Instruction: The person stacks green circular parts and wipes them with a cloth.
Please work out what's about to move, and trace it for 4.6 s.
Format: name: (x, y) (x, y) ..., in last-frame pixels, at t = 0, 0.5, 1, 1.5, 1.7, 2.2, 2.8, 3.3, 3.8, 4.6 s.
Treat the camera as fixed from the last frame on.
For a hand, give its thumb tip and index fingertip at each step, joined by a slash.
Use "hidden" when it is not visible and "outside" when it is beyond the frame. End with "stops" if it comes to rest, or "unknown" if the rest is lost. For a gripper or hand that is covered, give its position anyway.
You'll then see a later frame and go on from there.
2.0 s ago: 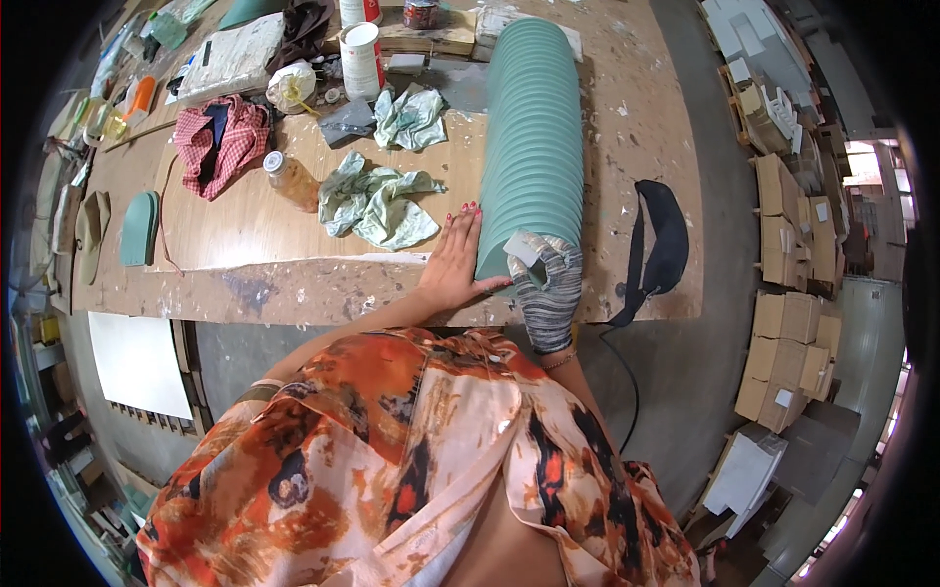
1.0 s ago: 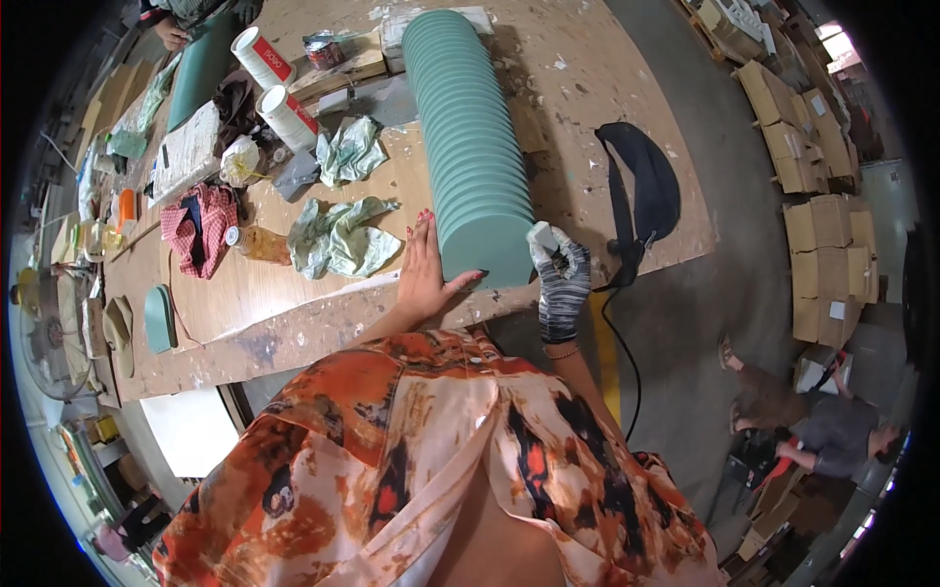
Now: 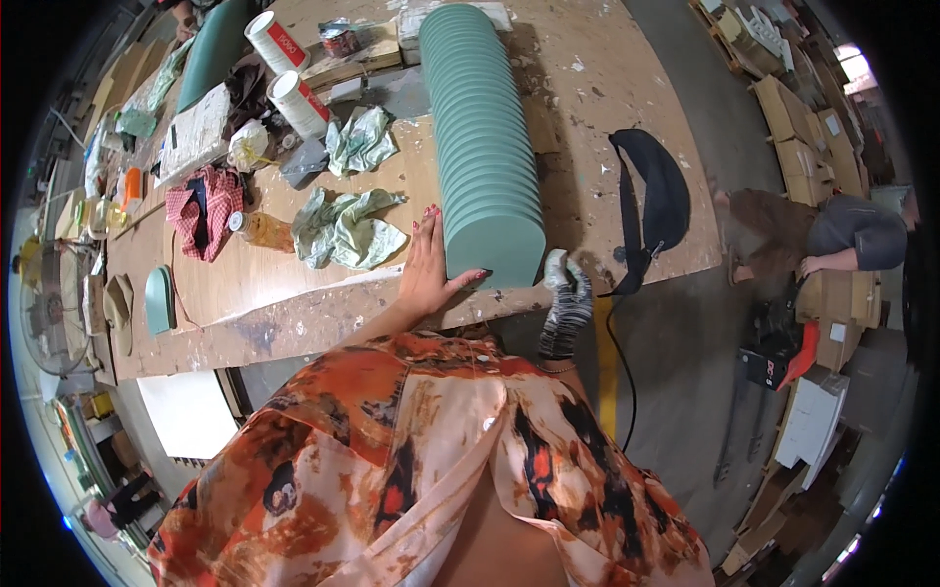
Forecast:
small folded sandpaper piece: (557, 269) (567, 229) (570, 239) (491, 227) (449, 246) (455, 237) (477, 218) (475, 219) (549, 221) (549, 231)
right hand: (549, 268)/(560, 259) (565, 234)/(572, 222) (568, 257)/(574, 246) (494, 232)/(510, 205) (454, 259)/(451, 229) (457, 249)/(456, 220) (479, 231)/(481, 205) (477, 229)/(485, 204) (540, 221)/(553, 212) (542, 234)/(555, 225)

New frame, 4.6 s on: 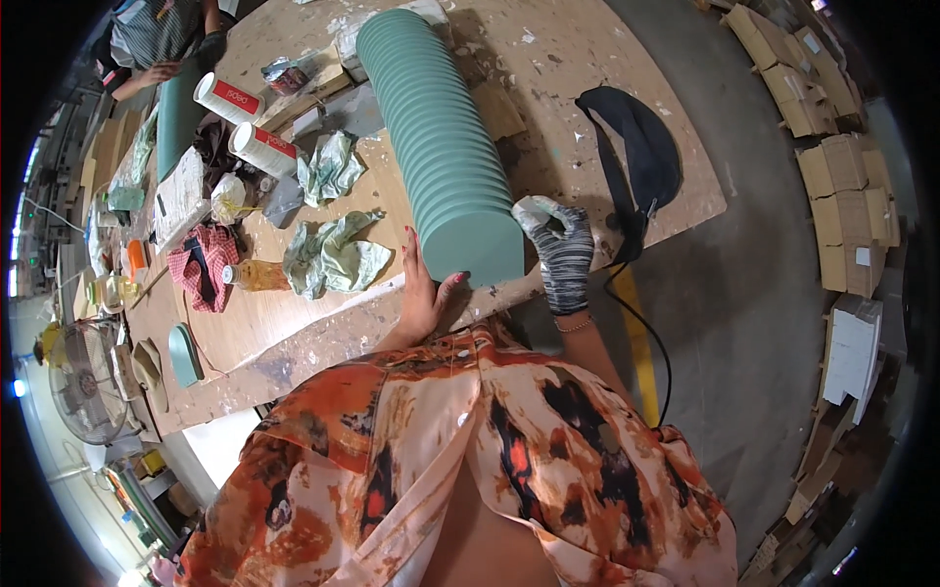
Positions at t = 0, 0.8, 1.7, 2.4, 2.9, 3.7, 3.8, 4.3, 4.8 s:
small folded sandpaper piece: (529, 214) (546, 214) (434, 215) (458, 199) (476, 188) (503, 190) (527, 191) (558, 185) (528, 227)
large crumpled pale green cloth: (333, 257) (333, 257) (333, 257) (333, 257) (333, 257) (333, 257) (333, 257) (335, 242) (453, 151)
left hand: (459, 277)/(417, 235) (457, 276)/(416, 236) (472, 272)/(421, 235) (478, 279)/(444, 246) (475, 277)/(419, 238) (465, 279)/(413, 238) (453, 278)/(405, 236) (328, 265)/(324, 249) (465, 209)/(483, 190)
right hand: (521, 219)/(534, 206) (537, 219)/(549, 207) (435, 221)/(429, 197) (421, 257)/(422, 239) (471, 202)/(472, 182) (502, 196)/(507, 183) (524, 194)/(526, 180) (576, 184)/(563, 185) (541, 226)/(522, 218)

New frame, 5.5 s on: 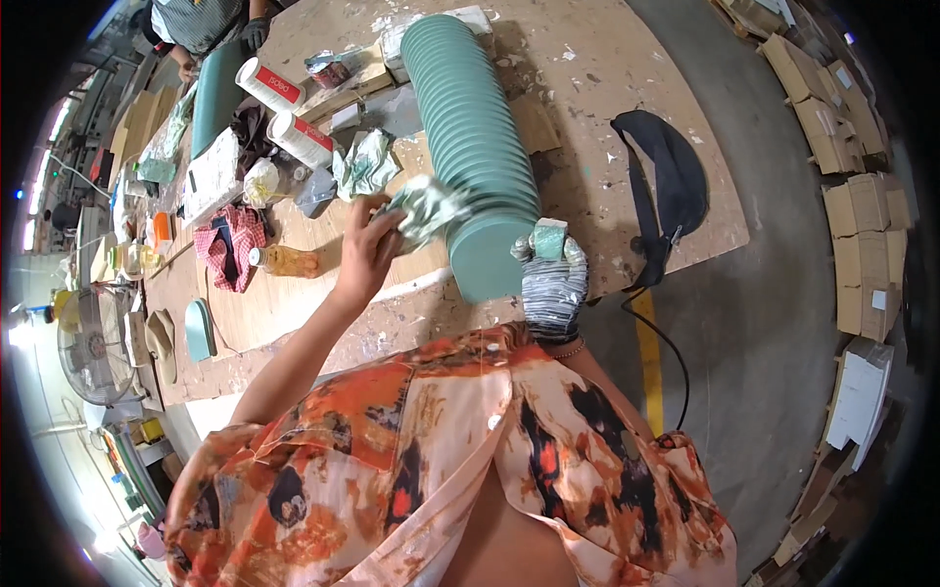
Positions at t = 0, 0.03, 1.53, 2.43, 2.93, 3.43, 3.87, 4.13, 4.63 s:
small folded sandpaper piece: (549, 241) (551, 242) (511, 154) (579, 192) (548, 153) (495, 184) (445, 220) (461, 201) (550, 182)
large crumpled pale green cloth: (425, 210) (438, 204) (379, 263) stops
left hand: (405, 243)/(411, 223) (414, 235)/(420, 214) (508, 275)/(446, 223) (518, 289)/(450, 235) (509, 278)/(446, 226) stops
right hand: (574, 243)/(549, 236) (573, 244)/(550, 236) (528, 166)/(528, 142) (599, 175)/(588, 166) (551, 169)/(551, 148) (512, 189)/(497, 172) (459, 218)/(441, 207) (478, 206)/(460, 194) (557, 202)/(560, 181)

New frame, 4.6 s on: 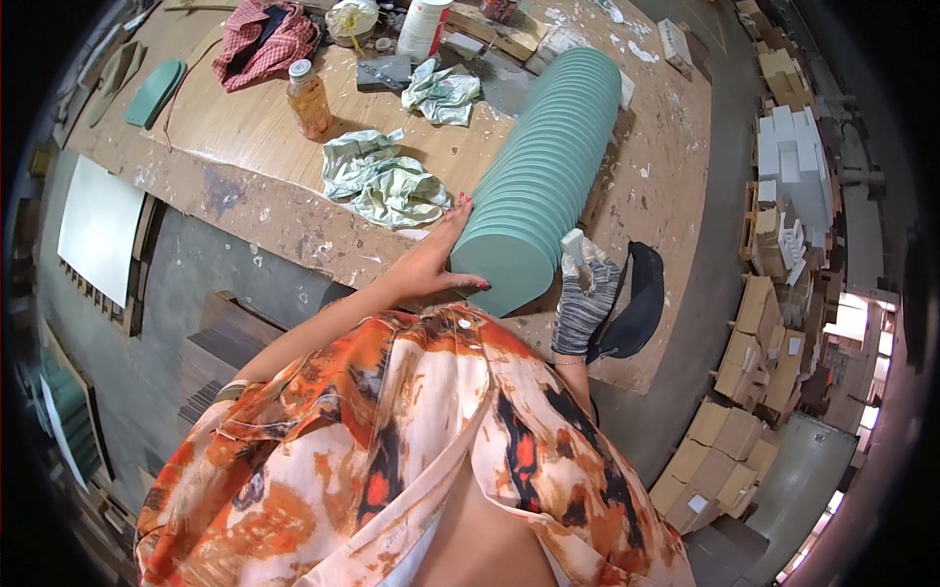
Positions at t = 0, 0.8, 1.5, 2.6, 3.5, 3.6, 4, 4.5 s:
small folded sandpaper piece: (573, 245) (567, 216) (468, 201) (582, 244) (482, 186) (474, 192) (535, 183) (571, 252)
right hand: (564, 262)/(581, 251) (570, 234)/(580, 215) (482, 201)/(477, 191) (575, 263)/(592, 253) (496, 189)/(491, 179) (486, 195)/(483, 185) (547, 196)/(538, 178) (565, 263)/(578, 251)

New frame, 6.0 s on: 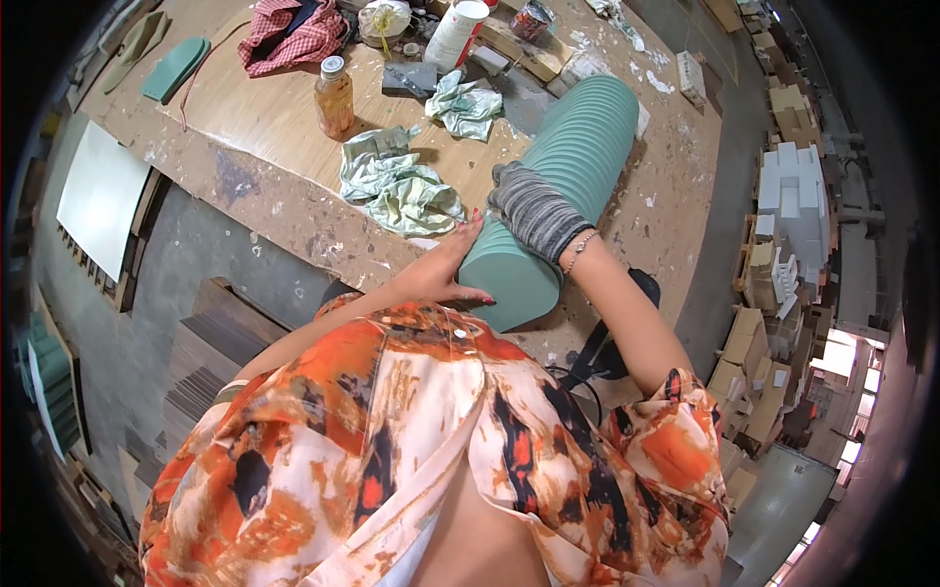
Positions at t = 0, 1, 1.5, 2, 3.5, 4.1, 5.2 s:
small folded sandpaper piece: (492, 205) (577, 272) (592, 248) (577, 204) (579, 271) (577, 194) (574, 190)
right hand: (503, 207)/(500, 200) (576, 277)/(584, 267) (592, 262)/(605, 248) (583, 222)/(585, 205) (579, 281)/(589, 274) (582, 210)/(583, 196) (576, 207)/(575, 192)

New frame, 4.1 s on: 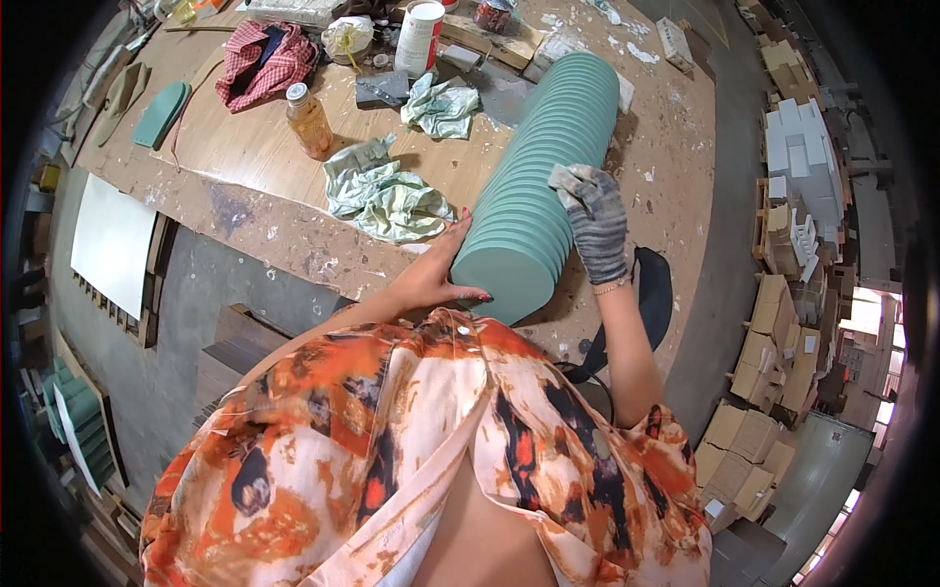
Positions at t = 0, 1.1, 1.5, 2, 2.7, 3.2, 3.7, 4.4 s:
small folded sandpaper piece: (561, 178) (558, 173) (594, 211) (579, 249) (555, 166) (568, 175) (580, 184) (587, 182)
right hand: (569, 193)/(568, 178) (563, 191)/(559, 175) (588, 225)/(598, 216) (573, 256)/(581, 246) (562, 181)/(559, 168) (482, 176)/(480, 173) (573, 193)/(582, 186) (584, 189)/(592, 180)

